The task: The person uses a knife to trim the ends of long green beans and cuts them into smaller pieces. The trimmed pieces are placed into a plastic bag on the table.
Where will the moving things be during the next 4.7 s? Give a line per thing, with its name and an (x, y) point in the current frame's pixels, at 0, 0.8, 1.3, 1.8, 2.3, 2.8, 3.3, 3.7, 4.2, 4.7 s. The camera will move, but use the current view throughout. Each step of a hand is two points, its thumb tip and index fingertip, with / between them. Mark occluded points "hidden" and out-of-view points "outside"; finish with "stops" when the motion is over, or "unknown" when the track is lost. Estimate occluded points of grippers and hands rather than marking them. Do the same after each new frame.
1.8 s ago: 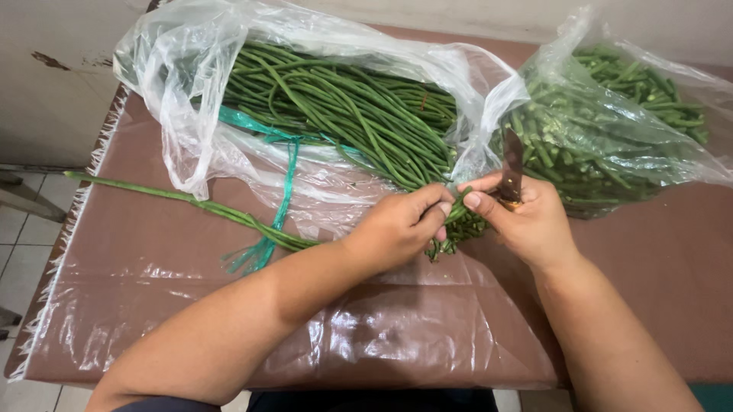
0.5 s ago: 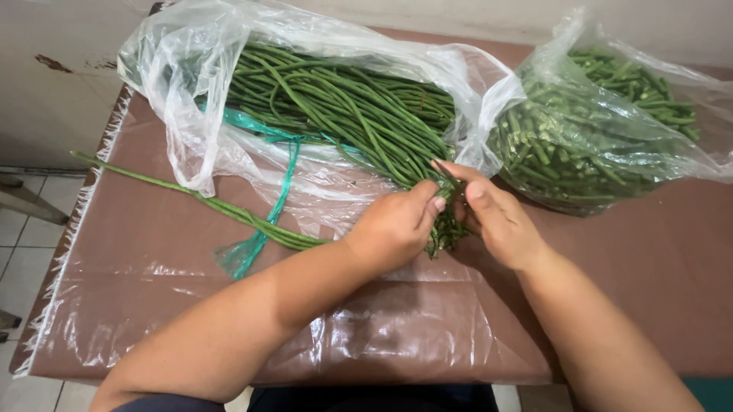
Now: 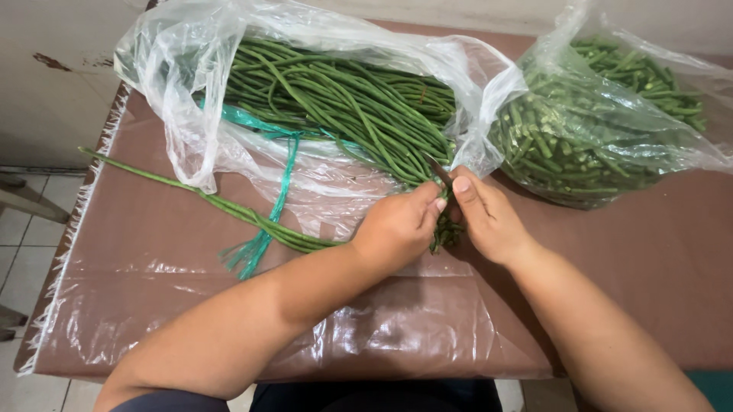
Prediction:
small knife with orange handle: (446, 181) (492, 166) (530, 148) (458, 187) (454, 186) (483, 170) (707, 69) (482, 167) (507, 166) (464, 185)
small bunch of long green beans: (275, 231) (279, 232) (301, 229) (307, 234) (310, 235) (304, 234) (297, 229) (295, 230) (320, 232) (323, 232)
left hand: (441, 202)/(433, 202) (446, 208)/(440, 198) (446, 205)/(438, 196) (439, 191)/(429, 190) (439, 192)/(434, 188) (445, 211)/(448, 195) (451, 209)/(458, 184) (437, 209)/(429, 143) (443, 188)/(441, 185) (444, 191)/(443, 185)
right hand: (462, 180)/(449, 198) (476, 189)/(465, 175) (499, 161)/(494, 158) (468, 187)/(449, 155) (468, 187)/(451, 162) (471, 171)/(472, 169) outside/(712, 41) (467, 183)/(457, 174) (518, 171)/(487, 135) (475, 194)/(462, 158)

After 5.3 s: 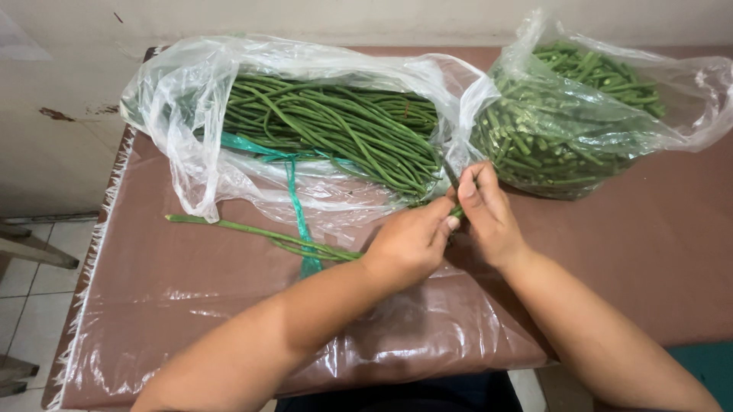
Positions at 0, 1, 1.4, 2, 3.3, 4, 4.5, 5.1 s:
small knife with orange handle: (454, 183) (462, 192) (448, 198) (448, 188) (469, 153) (449, 186) stops
small bunch of long green beans: (326, 251) (337, 247) (334, 250) (339, 252) (337, 236) (357, 232) (361, 233) (348, 248)
left hand: (454, 222)/(450, 216) (433, 202)/(425, 209) (433, 202)/(434, 205) (446, 211)/(437, 212) (425, 213)/(421, 171) (429, 194)/(430, 204) (433, 199)/(434, 210) (442, 213)/(440, 218)
right hand: (471, 183)/(464, 183) (473, 194)/(455, 173) (459, 202)/(447, 169) (458, 191)/(453, 186) (446, 173)/(449, 173) (456, 195)/(443, 158) (459, 200)/(445, 169) (463, 194)/(454, 188)

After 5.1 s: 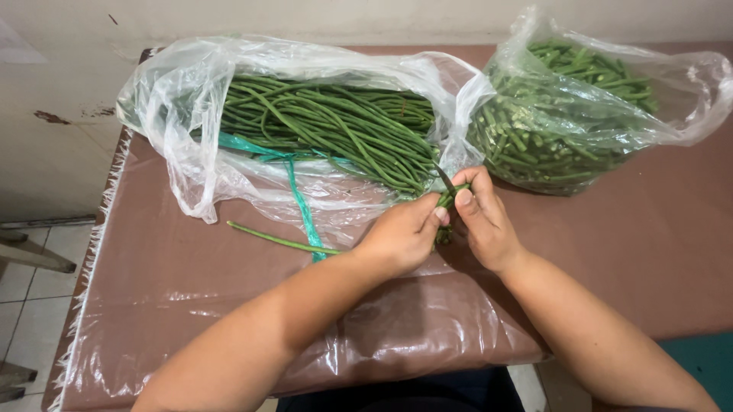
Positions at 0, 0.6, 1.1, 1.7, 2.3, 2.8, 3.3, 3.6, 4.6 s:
small knife with orange handle: (450, 187) (475, 183) (459, 193) (439, 195) (460, 178) (582, 36) (441, 173) (480, 155) (491, 174)
small bunch of long green beans: (349, 248) (348, 245) (364, 238) (365, 238) (355, 252) (348, 251) (353, 244) (386, 232) (374, 232)
left hand: (442, 212)/(441, 217) (441, 219)/(431, 215) (430, 198)/(431, 206) (429, 198)/(434, 194) (443, 215)/(439, 223) (424, 205)/(438, 178) (425, 199)/(415, 151) (432, 197)/(449, 205) (438, 218)/(421, 212)
right hand: (464, 193)/(455, 187) (454, 190)/(458, 193) (473, 187)/(457, 175) (449, 204)/(435, 174) (447, 177)/(449, 174) (580, 11)/(577, 28) (425, 193)/(422, 192) (460, 172)/(462, 173) (465, 177)/(476, 183)

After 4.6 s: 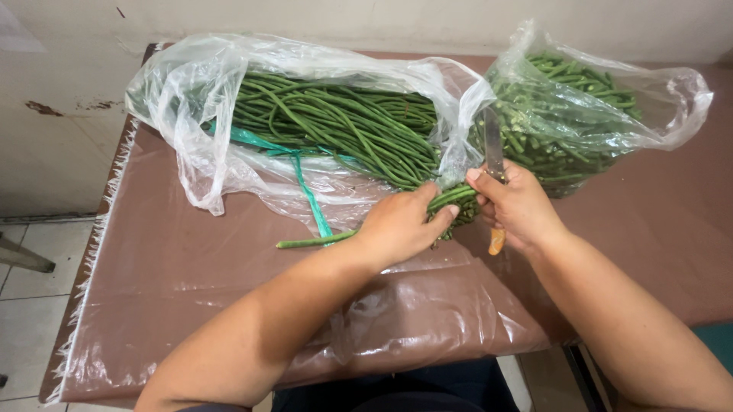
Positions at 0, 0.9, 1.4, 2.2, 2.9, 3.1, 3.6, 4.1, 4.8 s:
small knife with orange handle: (496, 172) (454, 191) (449, 172) (557, 73) (495, 153) (496, 160) (456, 180) (457, 179) (478, 175)
small bunch of long green beans: (384, 227) (424, 211) (385, 244) (370, 235) (429, 200) (430, 200) (416, 211) (431, 215) (416, 233)
left hand: (446, 213)/(428, 208) (447, 200)/(446, 213) (461, 222)/(453, 222) (441, 215)/(433, 173) (433, 195)/(432, 195) (429, 197)/(430, 199) (427, 193)/(425, 195) (440, 211)/(439, 209) (435, 197)/(443, 202)
right hand: (472, 175)/(482, 181) (469, 194)/(450, 184) (458, 173)/(460, 178) (535, 91)/(532, 89) (473, 165)/(478, 167) (475, 167)/(477, 160) (471, 185)/(452, 158) (471, 183)/(463, 181) (461, 182)/(461, 187)

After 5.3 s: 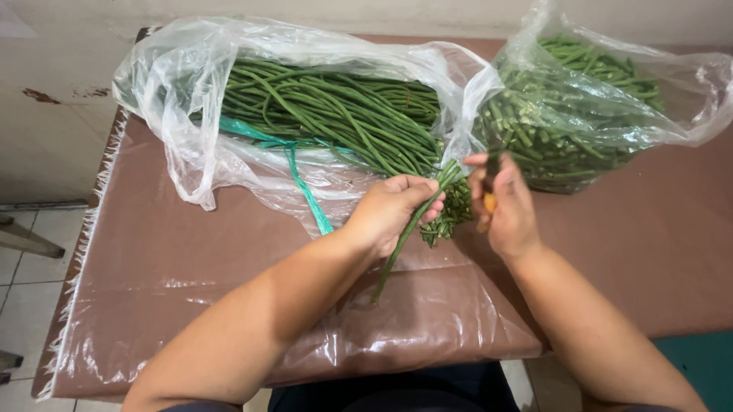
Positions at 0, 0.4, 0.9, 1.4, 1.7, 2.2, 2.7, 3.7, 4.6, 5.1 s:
small knife with orange handle: (490, 177) (448, 191) (451, 189) (485, 160) (501, 167) (453, 185) (463, 177) (492, 165) (465, 179) (462, 181)
small bunch of long green beans: (410, 224) (412, 226) (412, 230) (450, 227) (457, 239) (425, 219) (432, 222) (457, 200) (443, 202) (446, 199)
left hand: (431, 184)/(435, 190) (432, 182)/(437, 183) (436, 190)/(434, 181) (453, 213)/(455, 203) (464, 230)/(466, 218) (438, 191)/(445, 187) (444, 198)/(451, 193) (453, 212)/(460, 194) (440, 199)/(447, 189) (442, 200)/(451, 191)
right hand: (502, 173)/(472, 163) (459, 196)/(442, 167) (463, 191)/(456, 177) (496, 165)/(492, 165) (510, 153)/(508, 158) (467, 188)/(454, 173) (476, 183)/(465, 179) (504, 161)/(493, 162) (479, 185)/(463, 171) (477, 186)/(464, 175)

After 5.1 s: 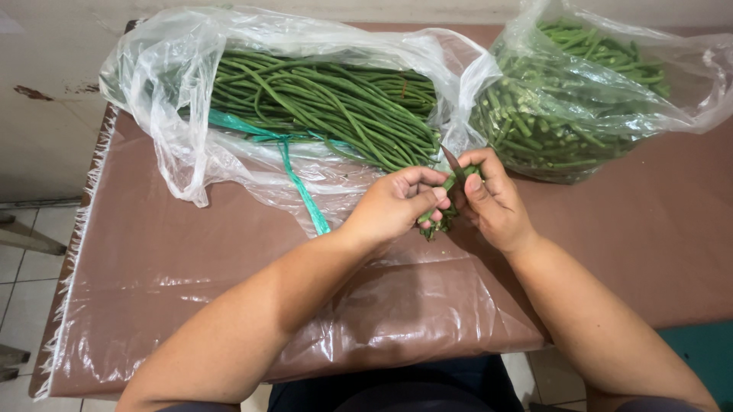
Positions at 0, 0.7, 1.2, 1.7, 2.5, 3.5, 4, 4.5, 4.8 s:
small knife with orange handle: (458, 174) (491, 177) (444, 188) (487, 163) (618, 26) (423, 90) (420, 139) (420, 135) (426, 113)
small bunch of long green beans: (442, 192) (447, 168) (446, 174) hidden hidden hidden hidden hidden hidden
left hand: (438, 194)/(447, 184) (438, 187)/(433, 183) (430, 187)/(429, 181) (457, 211)/(446, 208) (432, 231)/(438, 218) stops
right hand: (473, 179)/(460, 167) (497, 166)/(495, 163) (450, 189)/(439, 171) (473, 156)/(474, 156) (622, 19)/(629, 45) (412, 124)/(420, 120) (406, 172)/(419, 155) (409, 163)/(415, 149) (416, 134)/(424, 120)

